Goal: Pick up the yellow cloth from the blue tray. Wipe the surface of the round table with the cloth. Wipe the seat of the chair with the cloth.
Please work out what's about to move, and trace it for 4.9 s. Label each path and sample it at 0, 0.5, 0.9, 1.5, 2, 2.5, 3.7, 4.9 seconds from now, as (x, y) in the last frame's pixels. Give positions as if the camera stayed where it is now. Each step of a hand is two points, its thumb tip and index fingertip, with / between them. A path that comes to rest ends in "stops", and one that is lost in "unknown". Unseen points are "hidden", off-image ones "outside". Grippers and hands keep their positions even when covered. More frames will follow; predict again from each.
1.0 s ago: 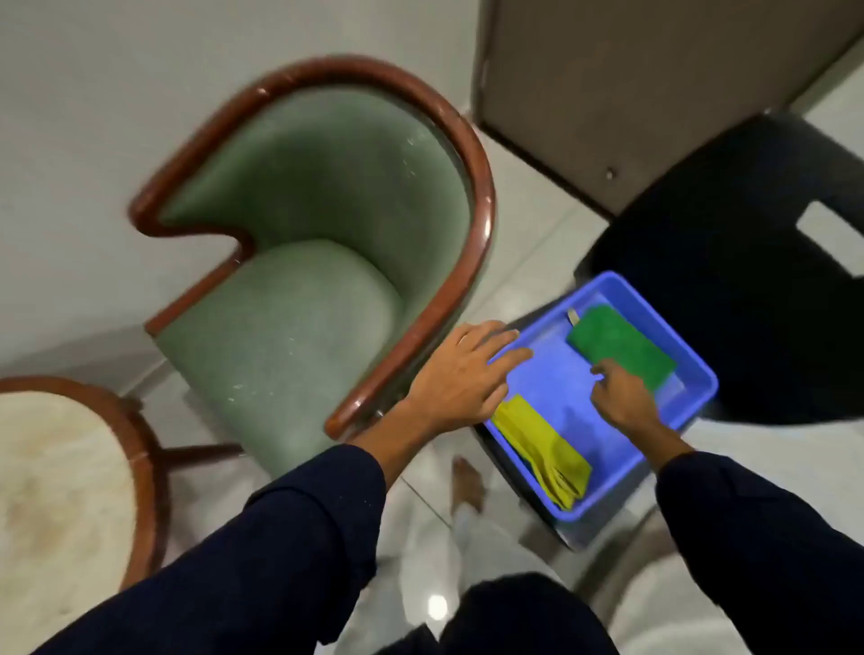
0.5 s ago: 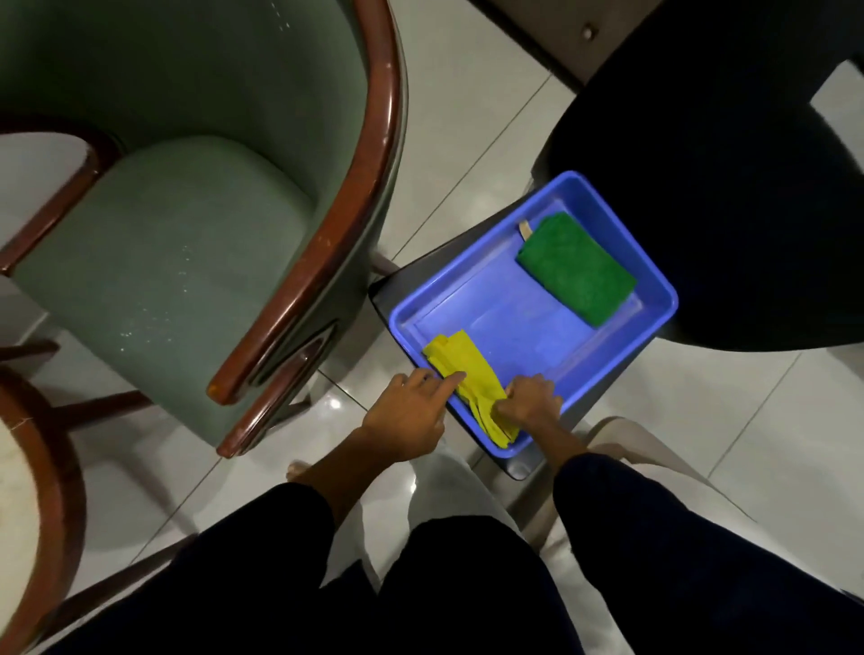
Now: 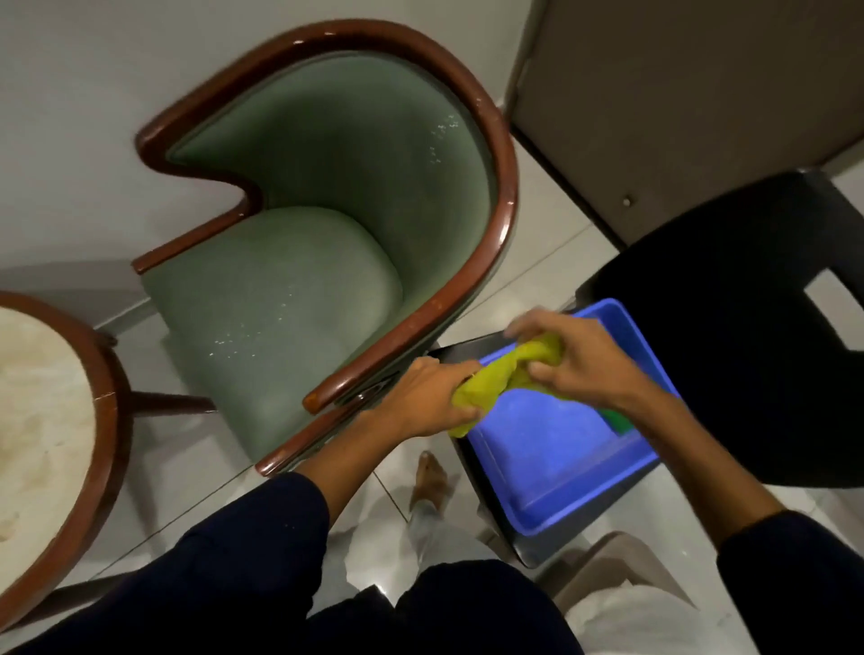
yellow cloth: (502, 377) (112, 411) (12, 447) outside (28, 434) (117, 369) (193, 377) (206, 341)
left hand: (484, 417)/(484, 376) (108, 430)/(86, 400) outside outside (19, 438)/outside (151, 414)/(157, 388) (106, 353)/(78, 331) (199, 351)/(209, 318)
right hand: (528, 371)/(508, 340) (185, 370)/(188, 331) (76, 425)/(116, 390) outside (82, 441)/(137, 399) (198, 356)/(220, 338) (192, 401)/(186, 384) (266, 350)/(289, 332)

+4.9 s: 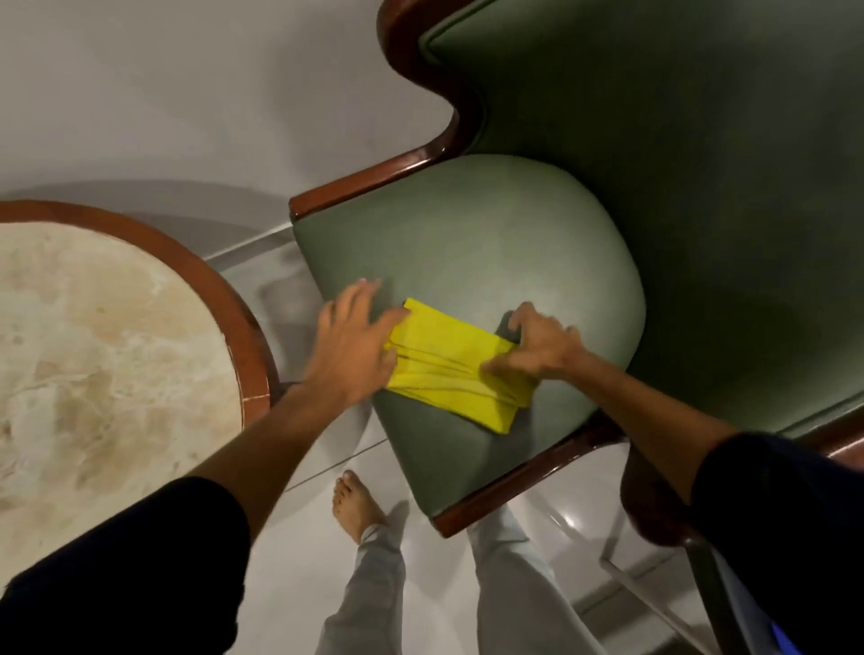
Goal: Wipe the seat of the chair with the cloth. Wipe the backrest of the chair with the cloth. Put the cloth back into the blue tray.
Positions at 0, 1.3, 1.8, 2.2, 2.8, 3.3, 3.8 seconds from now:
yellow cloth: (456, 366) outside (846, 18) outside (863, 545) outside outside
left hand: (393, 356)/(409, 309) (644, 18)/outside (662, 28)/outside (624, 126)/(631, 23) outside unknown
right hand: (484, 371)/(506, 345) outside (780, 86)/outside outside outside/(801, 415) outside outside

